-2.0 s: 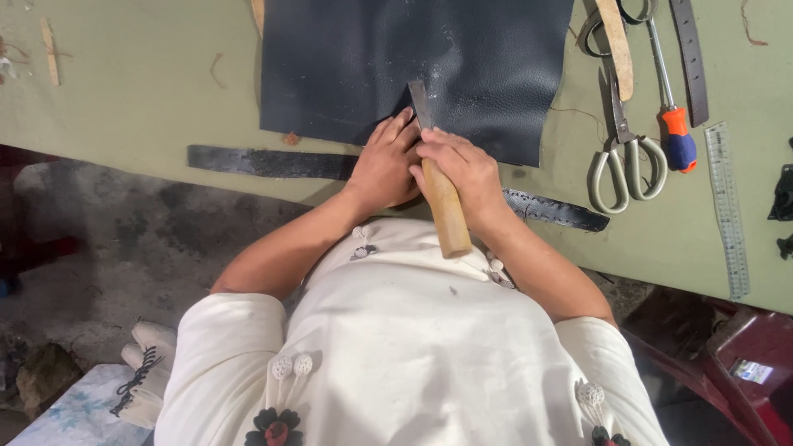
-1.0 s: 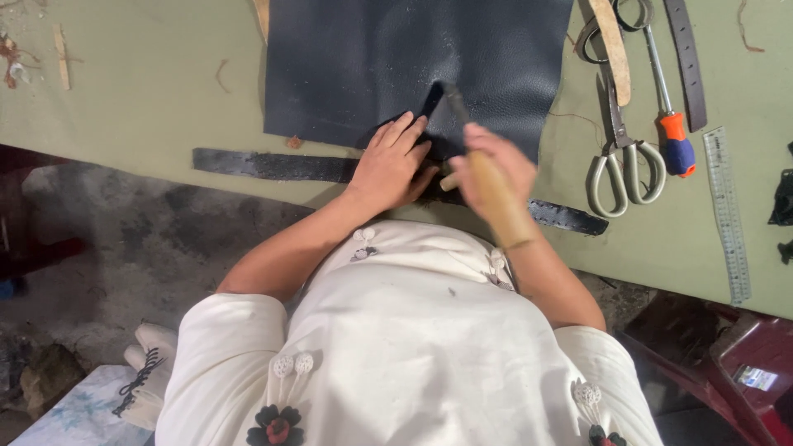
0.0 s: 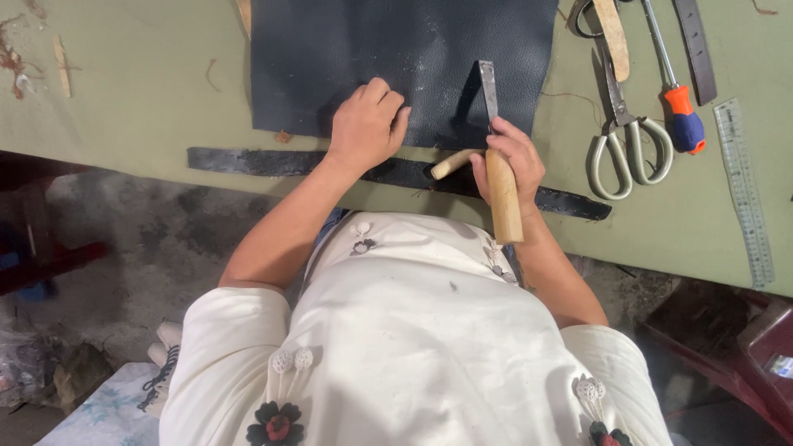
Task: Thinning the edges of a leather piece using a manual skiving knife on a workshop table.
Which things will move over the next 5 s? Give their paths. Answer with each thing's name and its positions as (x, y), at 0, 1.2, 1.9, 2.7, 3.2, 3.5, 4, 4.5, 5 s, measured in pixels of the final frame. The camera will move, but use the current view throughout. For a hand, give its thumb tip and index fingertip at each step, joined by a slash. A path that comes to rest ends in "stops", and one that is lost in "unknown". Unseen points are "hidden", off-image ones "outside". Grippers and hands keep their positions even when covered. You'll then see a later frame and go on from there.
wooden-handled skiving knife: (497, 154) (538, 136) stops
large dark leather sheet: (399, 66) (399, 66) (394, 89) (380, 97) (382, 94) stops
left hand: (405, 108)/(395, 110) (425, 163)/(428, 150) (427, 135)/(431, 117) (420, 136)/(415, 147) (413, 134)/(414, 139) (415, 139)/(418, 142) (415, 145)/(418, 149) stops
right hand: (473, 153)/(488, 139) (473, 153)/(472, 137) (468, 104)/(458, 97) (437, 132)/(431, 127) (429, 134)/(423, 128) (429, 134)/(426, 130) (438, 133)/(432, 139) (436, 122)/(433, 125) (432, 136)/(427, 136)

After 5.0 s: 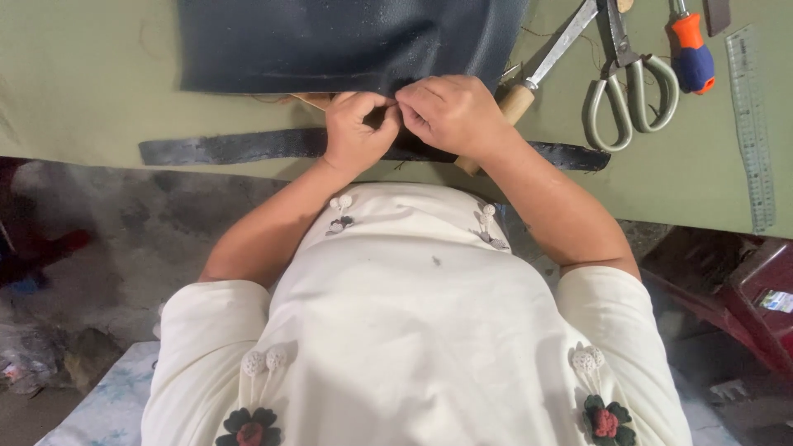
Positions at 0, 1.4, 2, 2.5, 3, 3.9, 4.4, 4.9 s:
left hand: (392, 106)/(392, 111) (391, 105)/(392, 112) (391, 100)/(399, 116) (397, 107)/(397, 128) (397, 109)/(399, 128) (398, 109)/(403, 124) stops
right hand: (408, 97)/(403, 97) (415, 81)/(411, 85) (421, 80)/(417, 85) (417, 106)/(408, 96) (405, 99)/(405, 102) (444, 81)/(439, 89) (459, 85)/(448, 85) (404, 107)/(411, 104)

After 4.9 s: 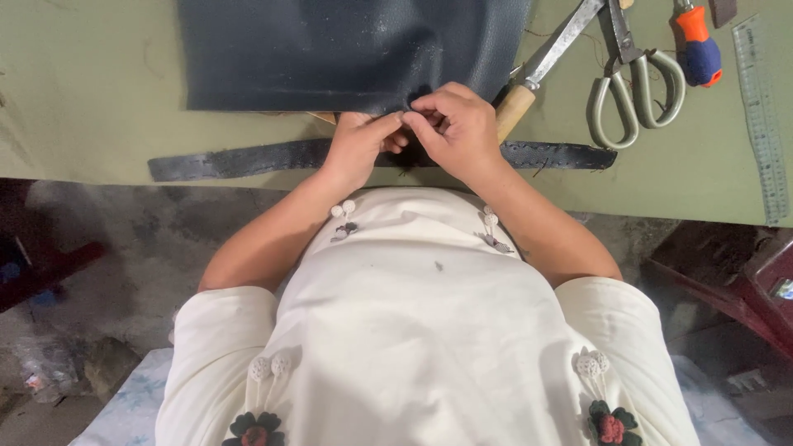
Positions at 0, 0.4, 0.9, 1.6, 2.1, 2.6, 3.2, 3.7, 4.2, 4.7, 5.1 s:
left hand: (403, 114)/(407, 123) (403, 116)/(409, 118) (381, 100)/(389, 130) (404, 119)/(410, 128) (407, 121)/(411, 114) (407, 122)/(390, 141) (407, 120)/(412, 124) (408, 116)/(413, 115) stops
right hand: (408, 112)/(415, 109) (418, 100)/(420, 108) (437, 98)/(433, 108) (420, 122)/(422, 110) (418, 115)/(417, 110) (426, 116)/(426, 118) (444, 105)/(438, 109) (424, 116)/(420, 100) (420, 101)/(411, 95) (422, 103)/(415, 102) (415, 118)/(413, 105)

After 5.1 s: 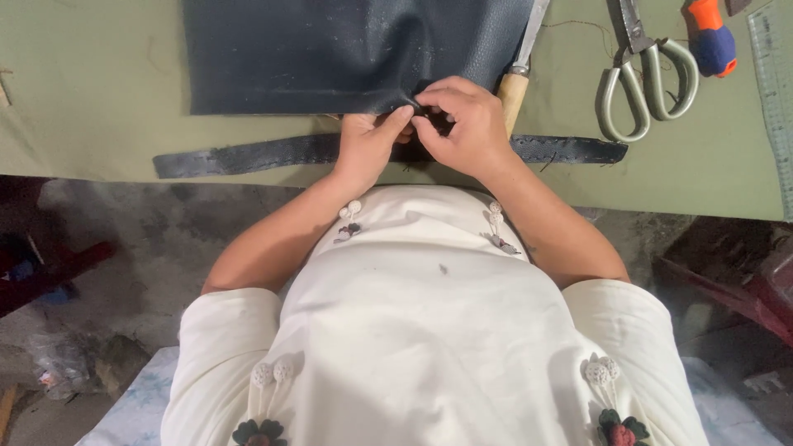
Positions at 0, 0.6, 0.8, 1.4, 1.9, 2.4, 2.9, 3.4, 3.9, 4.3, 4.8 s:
left hand: (407, 109)/(413, 111) (408, 111)/(414, 116) (408, 111)/(414, 115) (405, 107)/(409, 117) (408, 116)/(409, 116) (404, 120)/(408, 123) (413, 127)/(403, 140) (409, 138)/(405, 129) (412, 128)/(395, 135) (412, 127)/(410, 128) (413, 126)/(411, 127)
right hand: (418, 114)/(416, 101) (418, 98)/(420, 106) (421, 93)/(424, 107) (427, 94)/(428, 109) (459, 78)/(450, 83) (445, 95)/(445, 92) (430, 119)/(430, 116) (428, 117)/(421, 122) (430, 121)/(429, 122) (434, 114)/(430, 115) (428, 120)/(425, 122)

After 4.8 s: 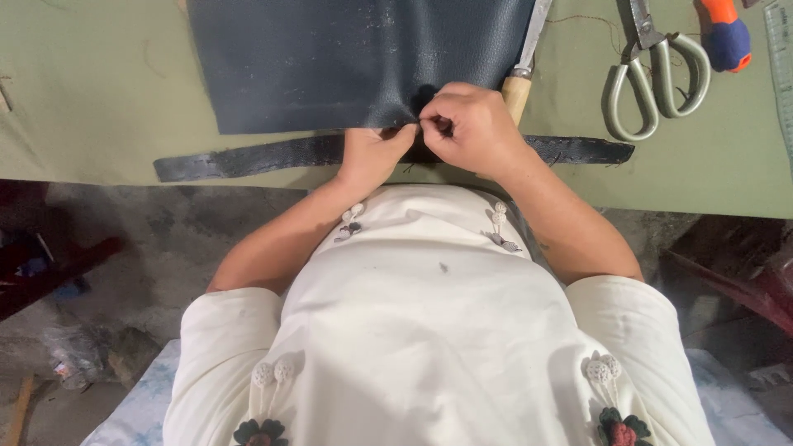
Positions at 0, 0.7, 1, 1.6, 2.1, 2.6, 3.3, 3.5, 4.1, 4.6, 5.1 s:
left hand: (412, 124)/(410, 126) (410, 124)/(394, 137) (406, 128)/(404, 110) (413, 120)/(404, 132) (413, 121)/(401, 134) (413, 123)/(406, 125) (412, 123)/(407, 122) (412, 124)/(407, 128) (392, 125)/(402, 131) (397, 125)/(401, 113) (397, 127)/(405, 115)
right hand: (427, 119)/(424, 122) (432, 113)/(428, 115) (428, 120)/(424, 124) (431, 119)/(425, 126) (434, 117)/(431, 124) (436, 118)/(432, 126) (443, 120)/(437, 125) (447, 119)/(441, 124) (448, 96)/(449, 101) (408, 122)/(404, 116) (412, 117)/(408, 121)

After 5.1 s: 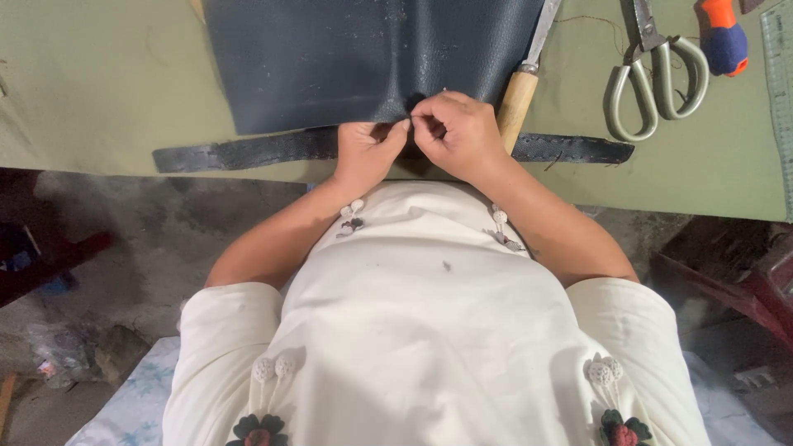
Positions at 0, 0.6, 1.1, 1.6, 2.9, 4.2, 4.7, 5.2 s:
large dark leather sheet: (370, 57) (372, 58) (373, 61) (377, 60) (376, 60) (368, 36) (363, 29) (352, 33)
left hand: (401, 124)/(409, 112) (392, 123)/(400, 119) (392, 120)/(400, 129) (406, 113)/(403, 108) (393, 99)/(398, 123) (220, 49)/(209, 27) (209, 14)/(170, 4) (185, 69)/(180, 30)
right hand: (418, 113)/(414, 117) (429, 117)/(428, 124) (530, 71)/(530, 74) (515, 71)/(526, 68) (423, 120)/(430, 93) (424, 117)/(425, 100) stops

